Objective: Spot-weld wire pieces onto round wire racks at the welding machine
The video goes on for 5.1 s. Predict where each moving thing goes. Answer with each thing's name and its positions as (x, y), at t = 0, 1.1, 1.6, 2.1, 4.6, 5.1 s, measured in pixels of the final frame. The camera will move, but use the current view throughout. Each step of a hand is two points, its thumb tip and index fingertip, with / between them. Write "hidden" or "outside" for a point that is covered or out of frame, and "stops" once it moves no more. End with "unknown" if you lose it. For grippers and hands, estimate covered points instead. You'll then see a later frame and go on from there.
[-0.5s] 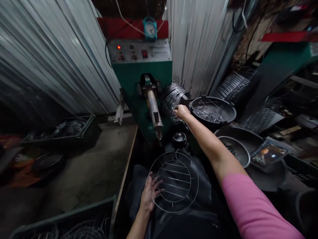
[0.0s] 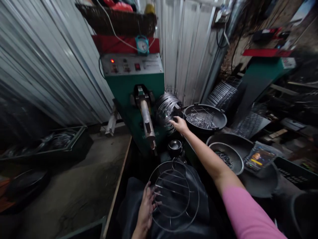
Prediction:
round wire rack: (173, 196) (164, 198) (164, 199) (164, 199) hidden (143, 200)
single wire ring: (169, 116) hidden (212, 145) (233, 137) hidden (140, 192)
left hand: (147, 187)/(148, 182) (141, 197)/(142, 187) (144, 200)/(142, 189) (143, 198)/(141, 188) unknown

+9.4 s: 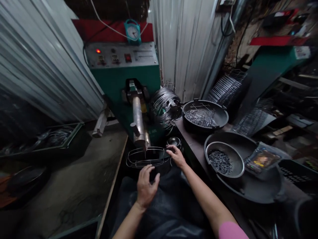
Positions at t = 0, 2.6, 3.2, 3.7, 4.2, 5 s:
flat metal bar tool: hidden hidden (160, 154) (157, 150) (157, 147) (173, 152)
left hand: (156, 172)/(153, 166) (154, 158)/(155, 158) (146, 165)/(147, 165) (143, 162)/(144, 163) (144, 158)/(145, 159) (162, 162)/(156, 160)

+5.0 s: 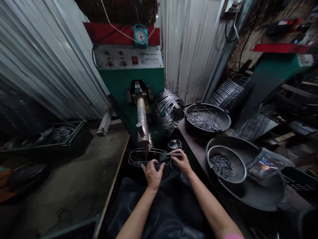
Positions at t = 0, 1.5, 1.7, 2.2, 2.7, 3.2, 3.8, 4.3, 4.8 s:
flat metal bar tool: (174, 154) (159, 147) (159, 145) (170, 148) (161, 149) (157, 145) (174, 150) (175, 154) (176, 154)
left hand: (164, 163)/(157, 161) (152, 160)/(146, 160) (152, 159)/(146, 159) (146, 161)/(142, 162) (139, 163)/(137, 164) (137, 161)/(138, 163) (157, 164)/(144, 161) (158, 162)/(143, 161) (160, 161)/(145, 159)
right hand: (171, 156)/(173, 153) (154, 151)/(156, 149) (153, 150)/(155, 149) (168, 147)/(170, 145) (157, 154)/(158, 151) (152, 150)/(154, 148) (173, 151)/(174, 148) (171, 156)/(173, 152) (172, 158)/(174, 154)

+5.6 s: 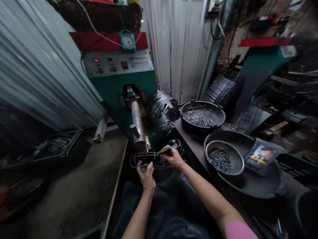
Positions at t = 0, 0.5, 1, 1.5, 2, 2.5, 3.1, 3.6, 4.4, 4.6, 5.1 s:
round wire rack: (150, 161) (141, 162) (142, 162) (144, 160) (147, 162) (145, 162) (142, 163) (145, 161) (148, 160) (149, 161) (146, 160)
single wire ring: (150, 156) (141, 157) (141, 156) (143, 154) (146, 155) (144, 157) (142, 158) (144, 154) (147, 154) (149, 155) (145, 155)
flat metal bar tool: (165, 151) (154, 151) (154, 150) (154, 148) (160, 149) (166, 148) (156, 151) (154, 147) (173, 149) (172, 152) (157, 149)
left hand: (150, 163)/(142, 162) (144, 164)/(134, 162) (142, 163)/(134, 162) (143, 161)/(136, 160) (144, 161)/(137, 161) (136, 166)/(136, 166) (133, 168)/(134, 167) (134, 165)/(137, 165) (151, 159)/(145, 161) (151, 159)/(147, 161) (142, 161)/(141, 163)
right hand: (161, 155)/(161, 153) (150, 157)/(150, 154) (150, 155)/(150, 154) (151, 152)/(151, 151) (157, 153)/(157, 151) (164, 150)/(164, 147) (153, 155)/(153, 153) (150, 151)/(150, 150) (170, 152)/(169, 150) (169, 154)/(168, 152) (154, 153)/(153, 152)

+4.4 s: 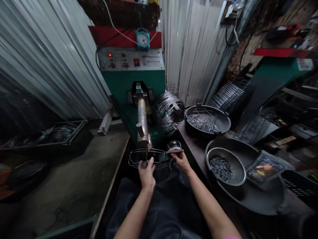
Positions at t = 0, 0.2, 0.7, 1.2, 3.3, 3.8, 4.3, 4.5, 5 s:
flat metal bar tool: (175, 151) (174, 154) (159, 149) (154, 147) (156, 148) (172, 148) (161, 149) (158, 148) (157, 147)
left hand: (152, 159)/(145, 160) (152, 159)/(147, 160) (143, 159)/(141, 161) (141, 158)/(140, 159) (142, 160)/(139, 161) (140, 161)/(141, 164) (132, 165)/(134, 168) (131, 164)/(133, 168) (131, 164)/(134, 166)
right hand: (171, 154)/(171, 152) (170, 156)/(169, 153) (156, 153)/(155, 151) (151, 151)/(152, 149) (151, 153)/(151, 150) (169, 150)/(168, 146) (157, 154)/(156, 150) (154, 153)/(153, 150) (153, 152)/(151, 150)

